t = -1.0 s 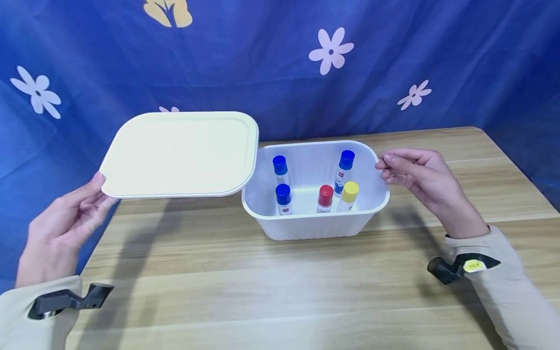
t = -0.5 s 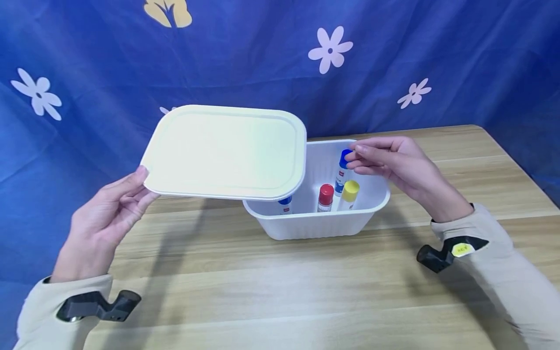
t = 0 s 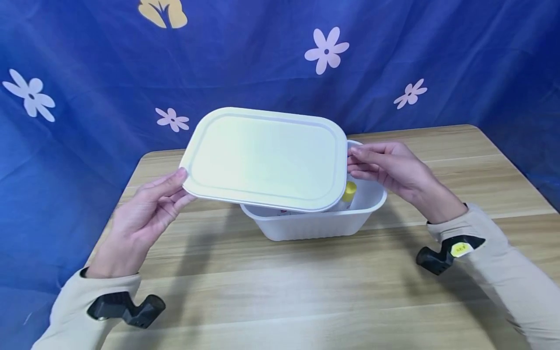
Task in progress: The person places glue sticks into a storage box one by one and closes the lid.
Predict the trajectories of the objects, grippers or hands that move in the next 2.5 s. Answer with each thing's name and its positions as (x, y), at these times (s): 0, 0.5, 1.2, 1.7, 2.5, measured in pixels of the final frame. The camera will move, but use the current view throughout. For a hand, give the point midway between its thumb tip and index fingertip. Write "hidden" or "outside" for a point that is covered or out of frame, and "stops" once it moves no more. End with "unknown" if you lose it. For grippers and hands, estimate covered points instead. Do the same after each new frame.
white plastic lid: (265, 158) (292, 157) (311, 168) (314, 175) (313, 177)
right hand: (336, 153) (352, 139) (359, 143) (356, 146) (329, 148)

